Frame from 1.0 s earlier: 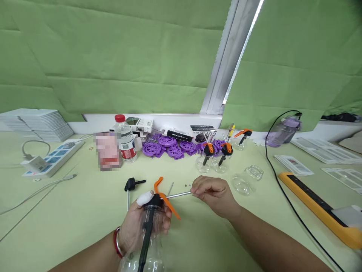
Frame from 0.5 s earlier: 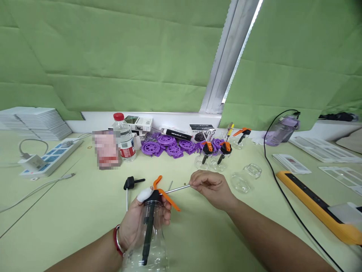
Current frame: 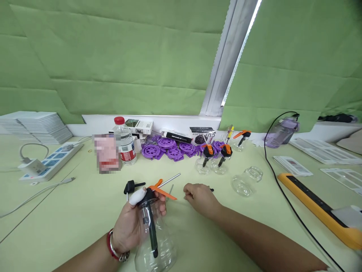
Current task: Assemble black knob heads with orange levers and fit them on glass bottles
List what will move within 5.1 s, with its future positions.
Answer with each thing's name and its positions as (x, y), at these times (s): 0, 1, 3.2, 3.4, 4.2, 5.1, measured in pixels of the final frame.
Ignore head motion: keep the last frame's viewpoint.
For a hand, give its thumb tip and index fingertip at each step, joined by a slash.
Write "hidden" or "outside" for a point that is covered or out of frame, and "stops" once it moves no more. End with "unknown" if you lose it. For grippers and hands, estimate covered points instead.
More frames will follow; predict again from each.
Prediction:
clear glass bottle: (154, 240) (185, 232) (252, 189) (249, 186) (246, 191) (246, 191)
black knob head with metal spout: (148, 196) (153, 215) hidden hidden (186, 229) (180, 204)
orange lever: (161, 192) (161, 200) hidden hidden (180, 230) (188, 225)
black plastic pump tube: (154, 242) (184, 227) hidden hidden (208, 227) (195, 202)
left hand: (149, 189)/(159, 194) (166, 212)/(165, 209) unknown
right hand: (189, 195)/(186, 196) (193, 209)/(183, 219) (247, 197)/(254, 185) (245, 194)/(261, 179) (212, 231)/(199, 226) (193, 206)/(190, 197)

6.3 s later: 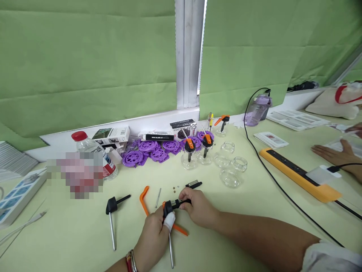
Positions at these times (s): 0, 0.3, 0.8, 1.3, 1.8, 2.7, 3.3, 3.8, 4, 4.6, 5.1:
orange lever: (178, 228) (179, 228) (179, 228) (178, 229) (178, 228) (178, 228) (178, 228) (178, 229) (177, 229) (176, 230) (178, 238)
black plastic pump tube: (184, 202) (184, 202) (185, 202) (185, 202) (185, 202) (185, 202) (185, 202) (185, 202) (185, 202) (187, 202) (202, 190)
left hand: (174, 212)/(175, 219) (174, 212)/(174, 220) (174, 213)/(174, 220) (174, 212)/(174, 220) (174, 211)/(173, 221) (174, 211)/(174, 219) (174, 212)/(174, 220) (173, 211)/(173, 220) (173, 212)/(173, 220) (174, 213)/(170, 220) (176, 219)/(170, 225)
right hand: (183, 206)/(180, 200) (183, 205)/(180, 201) (184, 205)/(180, 200) (184, 206)/(180, 201) (184, 205)/(180, 200) (184, 205)/(178, 198) (184, 205)/(178, 202) (184, 205)/(179, 199) (184, 205)/(180, 204) (186, 204)/(184, 203) (197, 193)/(196, 191)

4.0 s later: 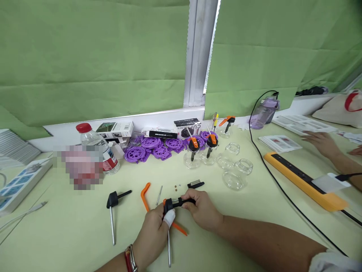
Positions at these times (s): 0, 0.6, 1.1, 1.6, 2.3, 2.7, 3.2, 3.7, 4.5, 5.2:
black knob head with metal spout: (168, 206) (166, 207) (172, 212) (172, 211) (172, 211) (172, 211) (172, 211) (173, 218) (170, 221) (173, 218)
orange lever: (178, 227) (177, 229) (178, 237) (179, 236) (179, 235) (179, 235) (180, 236) (181, 245) (179, 250) (169, 245)
black plastic pump tube: (187, 201) (188, 201) (203, 192) (196, 177) (198, 176) (195, 197) stops
left hand: (174, 210)/(173, 218) (175, 211)/(170, 218) (177, 217)/(170, 223) (178, 218)/(171, 223) (178, 218)/(170, 223) (178, 218)/(171, 224) (178, 217)/(171, 223) (178, 228)/(171, 231) (175, 233)/(169, 236) (174, 228)/(171, 224)
right hand: (185, 204)/(181, 202) (187, 203)/(185, 202) (199, 192)/(198, 191) (197, 177)/(193, 176) (203, 174)/(202, 177) (197, 196)/(193, 193) (187, 190)/(183, 174) (188, 191)/(183, 180) (185, 203)/(179, 192) (183, 215)/(179, 213)

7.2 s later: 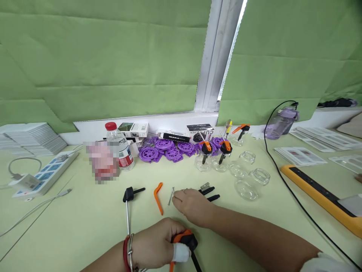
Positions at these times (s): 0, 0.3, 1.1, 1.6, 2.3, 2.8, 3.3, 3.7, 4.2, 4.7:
black knob head with metal spout: (189, 242) (179, 228) (159, 210) (158, 211) (158, 212) (159, 208) (188, 165) (183, 172) (178, 178) (167, 197)
orange lever: (175, 243) (166, 228) (145, 233) (144, 234) (144, 236) (147, 234) (148, 210) (155, 196) stops
left hand: (193, 259)/(180, 254) (181, 246)/(173, 238) (159, 219)/(156, 216) (158, 219)/(156, 217) (158, 221)/(155, 219) (161, 218)/(158, 214) (152, 190)/(151, 182) (146, 198)/(155, 192) (149, 191)/(155, 188) (174, 206)/(175, 182)
right hand: (180, 202)/(177, 204) (179, 206)/(178, 209) (179, 205)/(175, 205) (179, 207)/(176, 208) (177, 209)/(174, 210) (172, 216)/(172, 217) (196, 174)/(198, 185) (193, 179)/(197, 190) (190, 185)/(194, 195) (181, 200)/(181, 207)

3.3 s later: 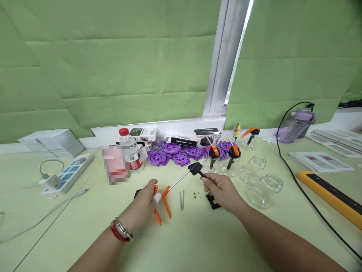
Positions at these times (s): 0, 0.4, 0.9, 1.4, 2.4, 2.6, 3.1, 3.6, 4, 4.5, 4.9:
black knob head with metal spout: (195, 168) (190, 176) (186, 181) (174, 200) (137, 197) stops
orange lever: (157, 212) (163, 199) (165, 197) (165, 198) (165, 201) stops
clear glass bottle: (210, 166) (210, 166) (210, 166) (210, 166) (211, 195) (199, 260) outside (172, 270) (172, 270) outside (170, 268)
black sprayer head with orange lever and tube: (214, 153) (214, 153) (214, 153) (214, 153) (222, 169) (199, 219) (172, 225) (172, 218) stops
left hand: (160, 193)/(160, 184) (155, 200)/(163, 194) (157, 193)/(164, 190) (182, 209)/(182, 185) (138, 201)/(133, 182) outside/(199, 207) (176, 242)/(185, 216) (177, 214)/(184, 212) (177, 215)/(184, 214) (178, 217)/(183, 216) (176, 215)/(182, 213)
right hand: (203, 178)/(206, 189) (201, 183)/(205, 194) (198, 188)/(201, 199) (188, 203)/(189, 211) (212, 180)/(220, 156) (193, 244)/(196, 216) (206, 194)/(207, 207) (201, 205)/(204, 205) (202, 204)/(204, 205) (201, 204)/(205, 209) (201, 202)/(203, 208)

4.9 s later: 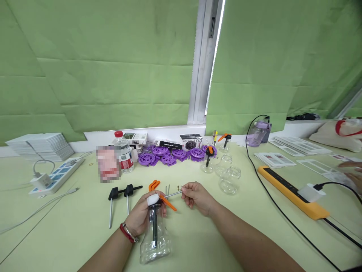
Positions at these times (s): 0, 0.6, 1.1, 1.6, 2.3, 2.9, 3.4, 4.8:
clear glass bottle: (155, 240) (153, 240) (154, 230) (164, 218) (169, 204) (171, 203) (176, 213) (211, 174)
black sprayer head with orange lever and tube: (156, 200) (154, 199) (146, 197) (143, 194) (148, 200) (148, 201) (153, 207) (147, 198)
left hand: (161, 196)/(165, 196) (158, 195)/(164, 195) (149, 189)/(154, 190) (142, 186)/(147, 183) (150, 186)/(152, 200) (151, 191)/(151, 200) (158, 193)/(155, 205) (147, 188)/(152, 199)
right hand: (181, 187)/(183, 194) (181, 187)/(184, 191) (179, 194)/(179, 197) (177, 197)/(166, 220) (179, 222)/(174, 187) (183, 194)/(176, 186) (190, 234)/(183, 236) (207, 179)/(218, 170)

